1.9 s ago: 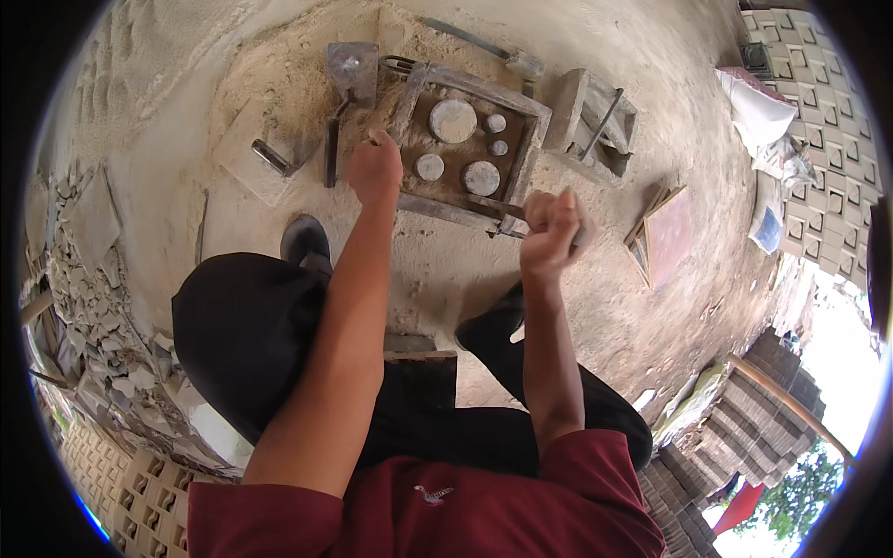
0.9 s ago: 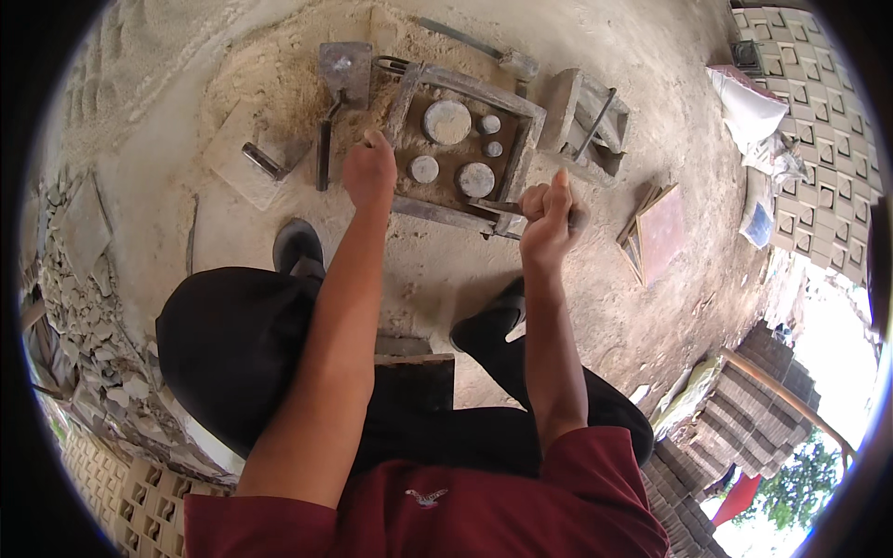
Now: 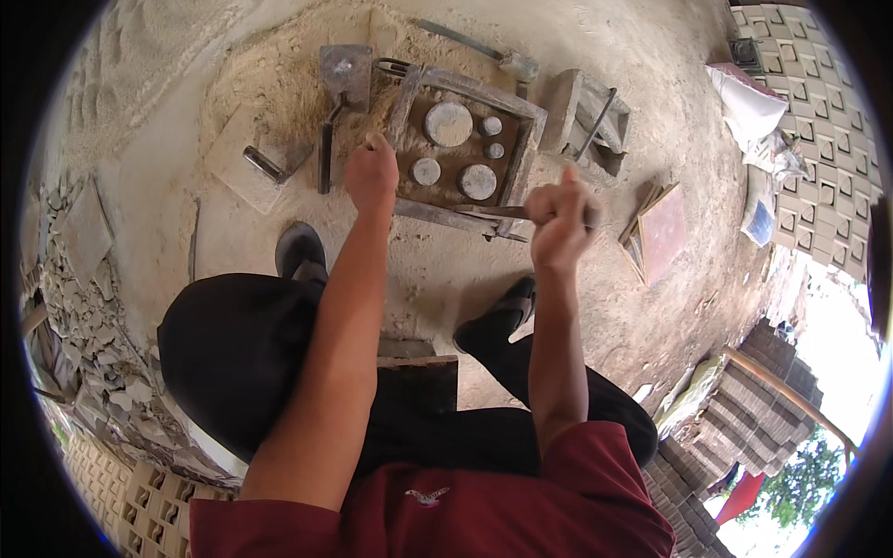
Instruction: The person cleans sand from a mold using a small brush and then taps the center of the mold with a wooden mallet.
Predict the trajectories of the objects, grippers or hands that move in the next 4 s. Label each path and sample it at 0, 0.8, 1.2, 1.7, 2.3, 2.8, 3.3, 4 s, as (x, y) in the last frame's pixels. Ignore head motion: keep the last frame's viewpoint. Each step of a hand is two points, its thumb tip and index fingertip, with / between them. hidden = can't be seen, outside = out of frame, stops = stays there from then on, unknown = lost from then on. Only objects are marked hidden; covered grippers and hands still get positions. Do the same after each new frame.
wooden-handled tamping mallet: (522, 213) (486, 201) (468, 188) (465, 154) (483, 158) (483, 179) (491, 199) (525, 213)
left hand: (370, 136)/(376, 158) (369, 144)/(380, 163) (365, 141)/(370, 156) (369, 136)/(373, 150) (370, 137)/(375, 153) (369, 143)/(373, 158) (361, 142)/(358, 152) (369, 139)/(370, 154)
right hand: (572, 171)/(558, 214) (509, 143)/(503, 193) (448, 130)/(444, 186) (443, 109)/(444, 167) (434, 111)/(437, 172) (444, 139)/(446, 187) (471, 157)/(466, 201) (521, 186)/(514, 222)

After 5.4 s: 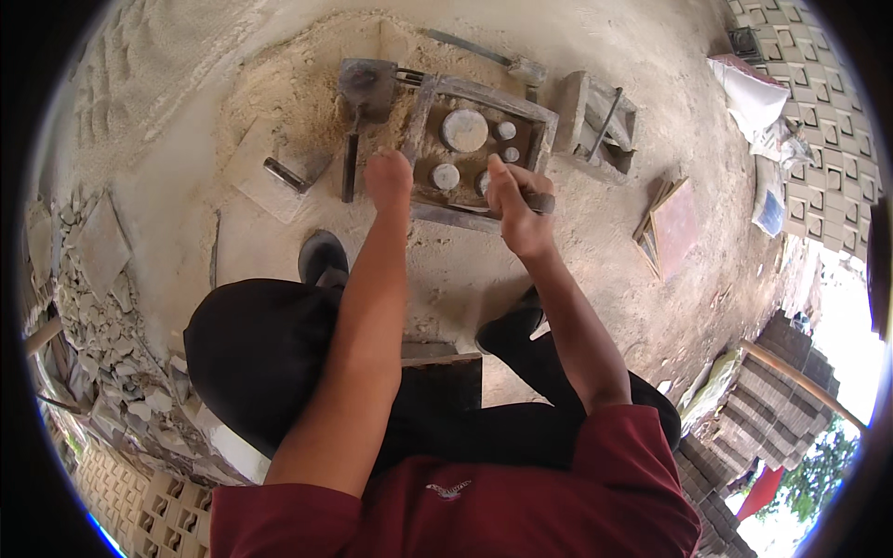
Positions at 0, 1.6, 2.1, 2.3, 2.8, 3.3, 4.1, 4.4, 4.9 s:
wooden-handled tamping mallet: (530, 199) (521, 206) (478, 166) (469, 167) (450, 188) (448, 164) (446, 195) (469, 157) (468, 93)
right hand: (507, 160)/(509, 206) (537, 160)/(528, 202) (447, 137)/(458, 181) (445, 131)/(449, 175) (474, 137)/(467, 182) (518, 102)/(500, 163) (527, 155)/(492, 200) (538, 112)/(506, 162) (531, 30)/(518, 74)

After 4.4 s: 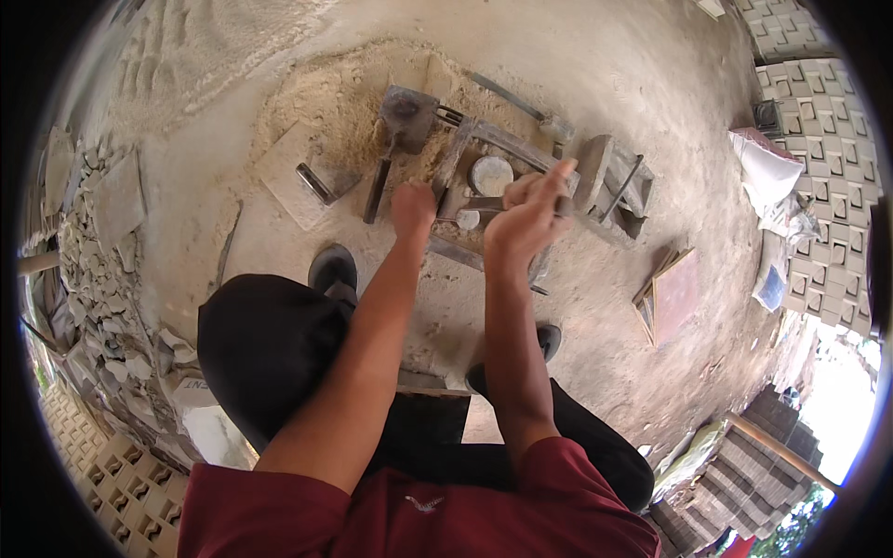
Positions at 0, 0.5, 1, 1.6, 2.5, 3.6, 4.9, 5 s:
wooden-handled tamping mallet: (495, 204) (505, 144) (520, 146) (507, 170) (501, 255) (491, 164) (514, 109) (521, 98)
right hand: (564, 173)/(527, 214) (571, 95)/(552, 134) (603, 114)/(577, 139) (559, 135)/(551, 163) (510, 215)/(484, 246) (535, 123)/(513, 151) (512, 72)/(498, 108) (514, 73)/(506, 114)

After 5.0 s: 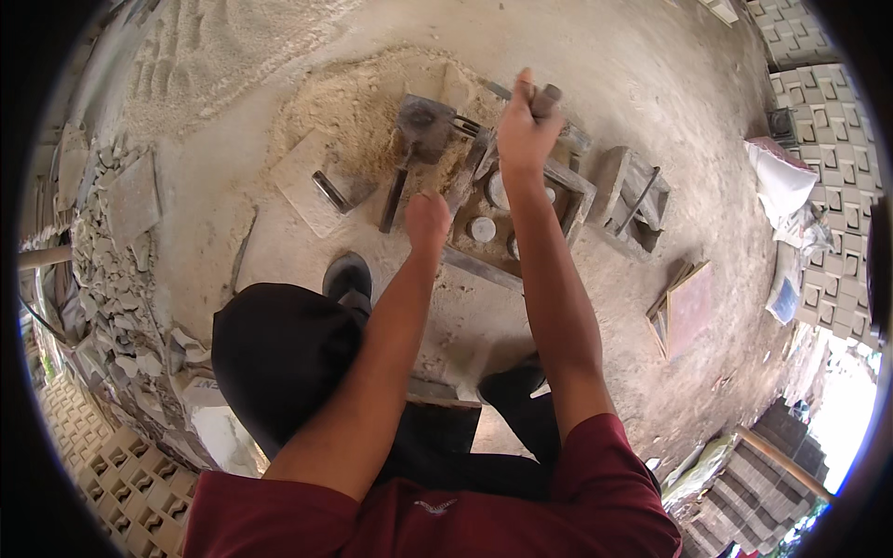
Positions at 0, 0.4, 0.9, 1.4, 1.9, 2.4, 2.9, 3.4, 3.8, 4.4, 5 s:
wooden-handled tamping mallet: (537, 109) (496, 140) (523, 205) (513, 252) (519, 209) (538, 141) (537, 122) (527, 164) (499, 222) (523, 259) (502, 253)
right hand: (530, 84)/(521, 125) (486, 108)/(490, 151) (490, 165)/(492, 207) (484, 207)/(479, 240) (500, 165)/(495, 202) (516, 106)/(514, 140) (524, 96)/(515, 130) (515, 138)/(504, 167) (490, 179)/(484, 210) (502, 212)/(490, 247) (502, 215)/(487, 244)

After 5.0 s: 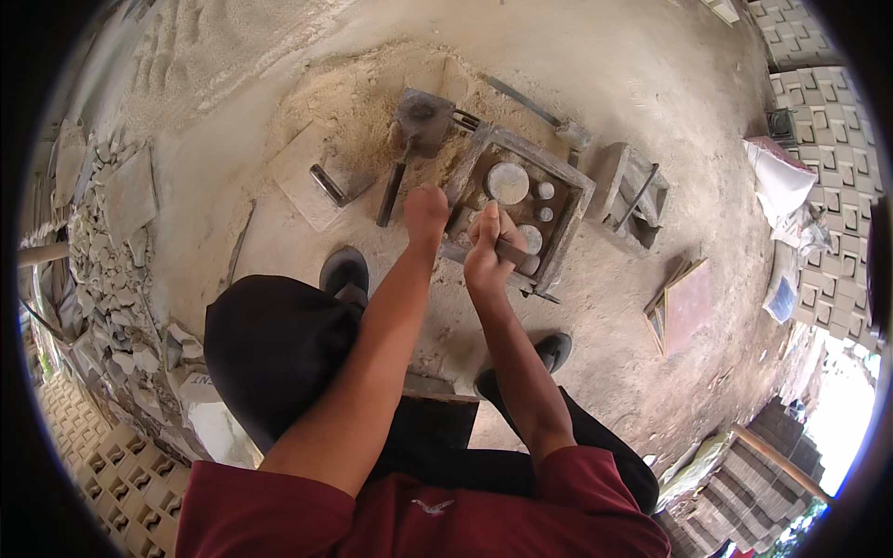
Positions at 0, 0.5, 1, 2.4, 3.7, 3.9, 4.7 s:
wooden-handled tamping mallet: (502, 248) (503, 239) (534, 208) (536, 114) (493, 133) (494, 152) (508, 192)
right hand: (503, 209)/(487, 239) (489, 200)/(477, 232) (519, 170)/(500, 197) (526, 87)/(517, 118) (472, 114)/(484, 151) (465, 133)/(476, 166) (479, 177)/(484, 207)

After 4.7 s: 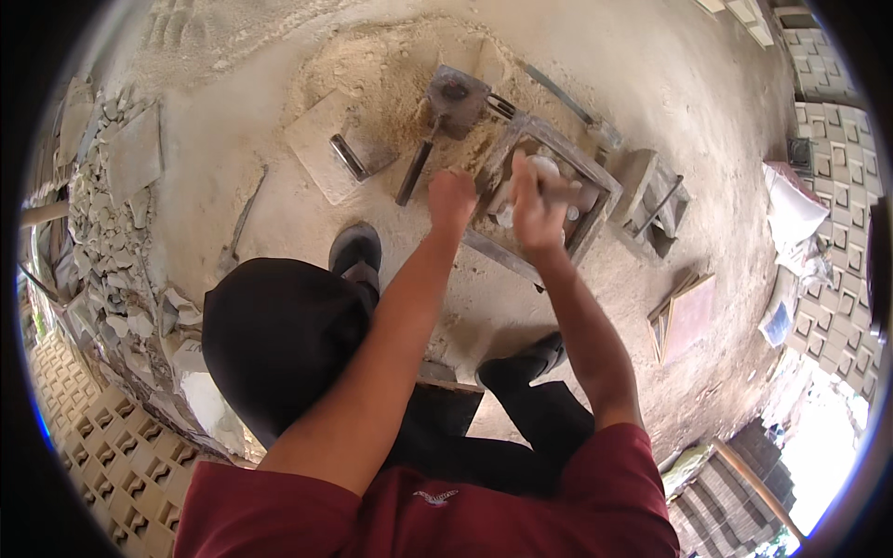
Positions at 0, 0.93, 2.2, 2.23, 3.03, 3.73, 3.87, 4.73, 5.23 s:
wooden-handled tamping mallet: (544, 188) (547, 217) (591, 132) (596, 135) (588, 121) (601, 154) (615, 140) (644, 170) (644, 201)
left hand: (461, 167)/(462, 182) (458, 166)/(458, 181) (458, 165)/(458, 181) (460, 166)/(460, 182) (455, 165)/(456, 181) (455, 167)/(451, 179) (462, 168)/(457, 180) (453, 164)/(444, 176) (449, 160)/(446, 175)
right hand: (518, 170)/(518, 200) (526, 174)/(516, 208) (578, 98)/(572, 125) (573, 97)/(568, 124) (597, 86)/(584, 109) (634, 122)/(612, 158) (615, 110)/(598, 145) (642, 143)/(627, 169) (676, 180)/(651, 200)

